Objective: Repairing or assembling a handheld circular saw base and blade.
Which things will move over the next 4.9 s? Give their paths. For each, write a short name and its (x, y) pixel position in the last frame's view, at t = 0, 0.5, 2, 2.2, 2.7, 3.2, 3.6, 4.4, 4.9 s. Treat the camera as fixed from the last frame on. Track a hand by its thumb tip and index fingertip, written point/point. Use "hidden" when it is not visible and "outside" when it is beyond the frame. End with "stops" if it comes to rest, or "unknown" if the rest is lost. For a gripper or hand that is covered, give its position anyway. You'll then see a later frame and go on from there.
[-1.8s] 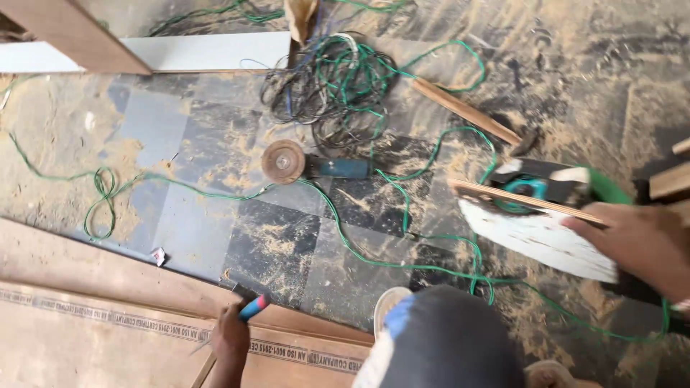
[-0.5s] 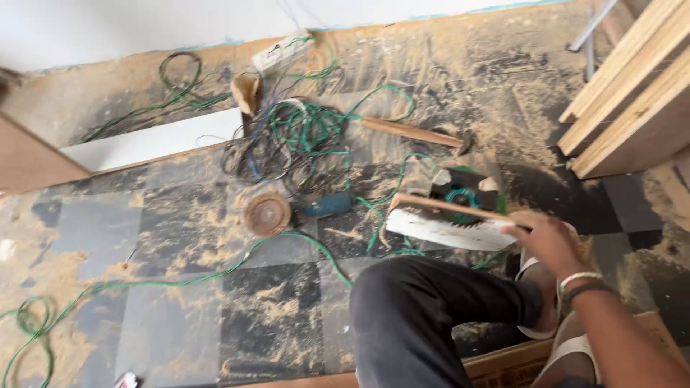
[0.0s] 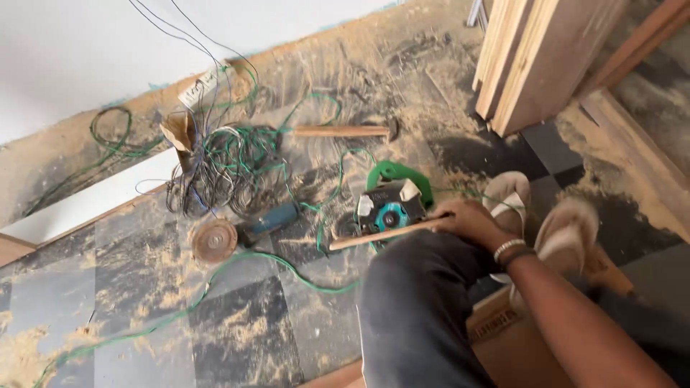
green circular saw with plywood base: (390, 216) (382, 189) (357, 187) (361, 189) (349, 188) (332, 191) (359, 179) (364, 173) (365, 172)
green power cord: (485, 198) (485, 198) (485, 198) (485, 198) (485, 198) (485, 198) (485, 198) (438, 178) (426, 198)
right hand: (434, 229)/(437, 216) (423, 204)/(428, 194) (416, 197)/(418, 174) (410, 197)/(415, 196) (404, 198)/(405, 190) (379, 175)/(377, 171) (431, 204)/(444, 180) (430, 144)/(425, 157) (422, 153)/(415, 157)

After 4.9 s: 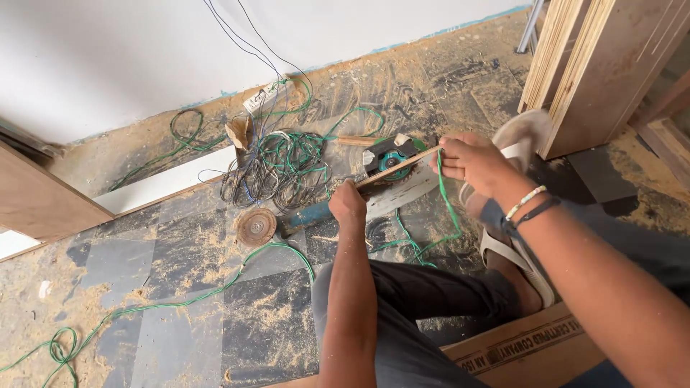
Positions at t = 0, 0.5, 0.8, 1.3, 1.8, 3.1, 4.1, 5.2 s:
green circular saw with plywood base: (396, 167) (398, 157) (394, 160) (373, 221) (387, 178) (391, 172) (398, 172) (392, 169)
green power cord: (442, 183) (439, 202) (480, 203) stops
white flip-flop sandal: (515, 145) (515, 145) (515, 145) (509, 56) (492, 79) (481, 126) (562, 128) (407, 245)
left hand: (365, 197)/(355, 190) (366, 185)/(355, 181) (363, 191)/(353, 187) (340, 251)/(330, 248) (357, 209)/(347, 207) (359, 202)/(350, 196) (355, 197)/(348, 192) (342, 188)/(333, 189)
right hand: (445, 143)/(439, 148) (427, 186)/(430, 185) (467, 122)/(474, 114) (514, 74)/(511, 80) (483, 106)/(498, 106) (484, 126)/(490, 111) (594, 77)/(643, 48) (451, 173)/(464, 165)

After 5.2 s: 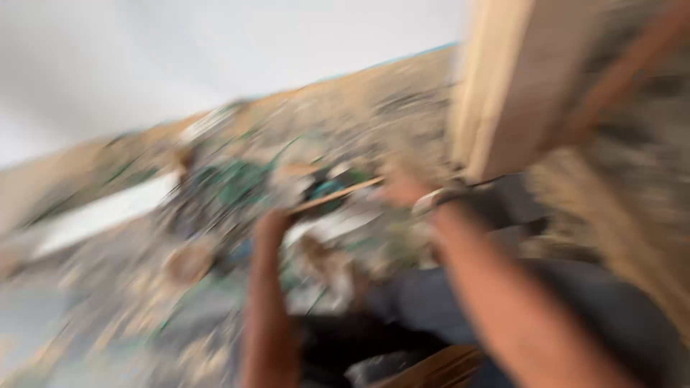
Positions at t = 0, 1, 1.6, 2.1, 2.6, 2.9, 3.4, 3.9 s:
green circular saw with plywood base: (332, 196) (424, 196) (441, 213) (458, 228) (439, 230) (439, 227) (436, 224) (435, 217)
left hand: (290, 222)/(282, 224) (413, 209)/(402, 222) (411, 235)/(402, 239) (434, 260)/(410, 265) (427, 273)/(400, 274) (427, 271)/(395, 264) (439, 258)/(397, 224) (438, 252)/(396, 223)
right hand: (383, 195)/(395, 183) (473, 194)/(469, 179) unknown

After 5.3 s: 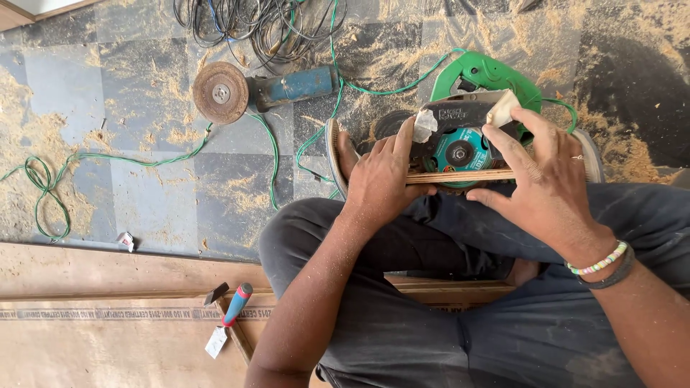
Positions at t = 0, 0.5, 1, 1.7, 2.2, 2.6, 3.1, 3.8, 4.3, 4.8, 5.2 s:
green circular saw with plywood base: (464, 143) (464, 144) (459, 143) (451, 128) (448, 129) (446, 125) (457, 83) (439, 40) (424, 43) (449, 93) (452, 88)
left hand: (435, 196)/(404, 116) (435, 200)/(404, 120) (429, 194)/(400, 116) (417, 181)/(393, 105) (419, 183)/(391, 107) (418, 177)/(389, 104) (439, 141)/(405, 72) (407, 112)/(382, 55) (376, 66)/(372, 48) (425, 157)/(385, 74) (425, 150)/(388, 68)
right hand: (472, 200)/(486, 130) (473, 200)/(489, 134) (469, 198)/(482, 138) (476, 177)/(480, 130) (473, 180)/(471, 126) (475, 174)/(467, 121) unknown

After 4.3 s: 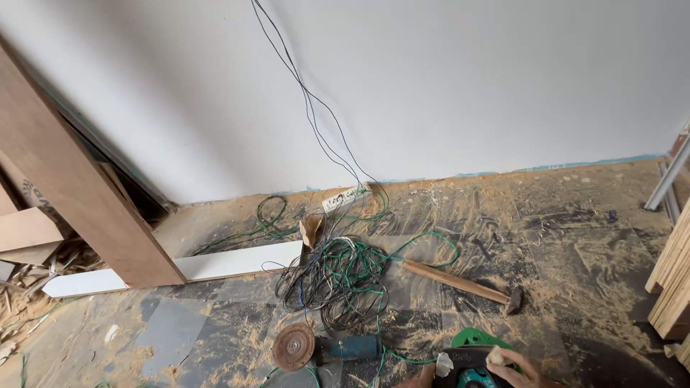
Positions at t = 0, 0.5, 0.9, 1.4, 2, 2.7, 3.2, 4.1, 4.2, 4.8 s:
green circular saw with plywood base: (474, 366) outside stops
left hand: (436, 375)/(434, 361) outside/(440, 368) outside/(442, 364) outside/(445, 366) outside/(444, 369) outside/(445, 367) outside/(443, 368) outside/(446, 370) outside/(445, 370) outside/(445, 370)
right hand: outside/(489, 362) outside/(506, 376) outside/(505, 377) outside/(503, 365) outside/(500, 364) outside/(500, 362) outside/(501, 369) outside/(497, 369) outside/(501, 370) outside/(503, 371)

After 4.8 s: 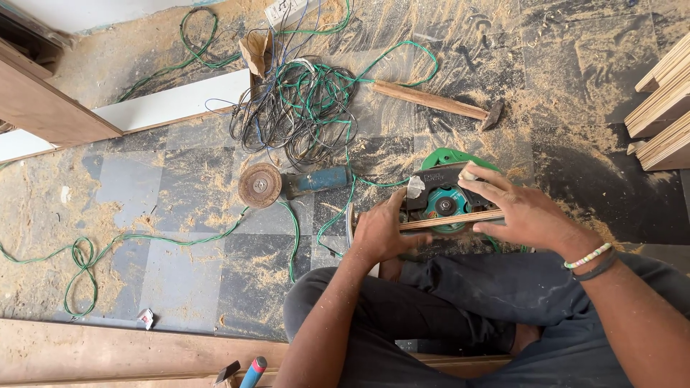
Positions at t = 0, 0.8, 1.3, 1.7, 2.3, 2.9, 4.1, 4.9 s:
right hand: (476, 236)/(461, 178) (473, 246)/(454, 182) (473, 251)/(461, 179) (473, 237)/(460, 177) (473, 244)/(456, 178) stops

